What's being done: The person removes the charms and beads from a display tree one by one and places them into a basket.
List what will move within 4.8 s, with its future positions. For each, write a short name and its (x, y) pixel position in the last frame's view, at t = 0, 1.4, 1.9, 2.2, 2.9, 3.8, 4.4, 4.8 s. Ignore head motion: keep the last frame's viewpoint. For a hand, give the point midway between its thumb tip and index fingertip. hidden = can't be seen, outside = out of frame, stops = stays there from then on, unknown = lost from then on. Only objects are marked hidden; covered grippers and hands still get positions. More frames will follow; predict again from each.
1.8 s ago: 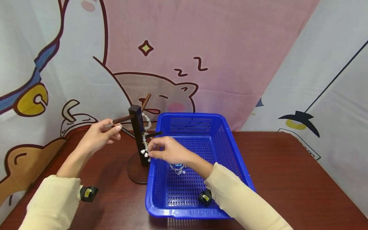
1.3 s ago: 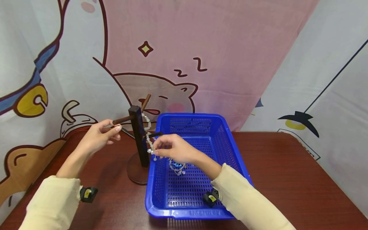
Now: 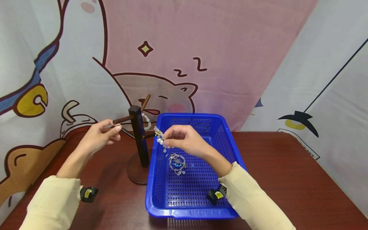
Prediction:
clear bead bracelet with white flower charms: (160, 137) (180, 141) (182, 149) (182, 150) (179, 163) stops
right hand: (168, 142) (188, 142) (190, 147) (190, 149) (187, 148) (171, 137) (162, 135) (162, 135)

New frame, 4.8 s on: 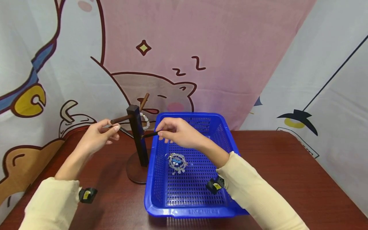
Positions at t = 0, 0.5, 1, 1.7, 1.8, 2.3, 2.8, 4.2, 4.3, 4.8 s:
left hand: (121, 129) (117, 122) (113, 119) (121, 124) (121, 125) (121, 125) (117, 122) (106, 108) (106, 106) (109, 103)
right hand: (161, 134) (161, 134) (161, 134) (162, 135) (163, 135) (163, 135) (161, 138) (147, 149) (145, 149) (140, 150)

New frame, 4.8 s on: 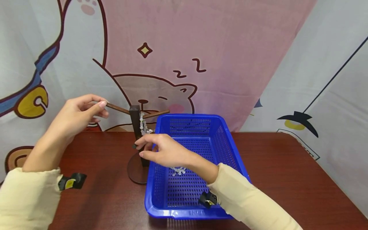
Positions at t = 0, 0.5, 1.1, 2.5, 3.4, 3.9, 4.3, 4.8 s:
pale bead bracelet with small dangling charms: (144, 125) (143, 124) (143, 125) (144, 126) (155, 124) (164, 121) (173, 120) (178, 128)
right hand: (141, 151) (146, 143) (150, 134) (149, 134) (161, 127) (172, 122) (179, 119) (184, 126)

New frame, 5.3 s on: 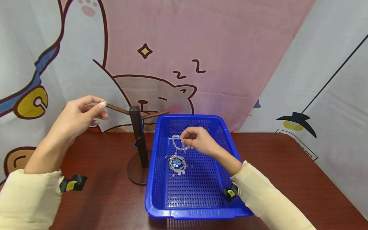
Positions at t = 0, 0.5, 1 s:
pale bead bracelet with small dangling charms: (179, 143) (175, 165) (175, 165)
right hand: (185, 142) (184, 144) (195, 130)

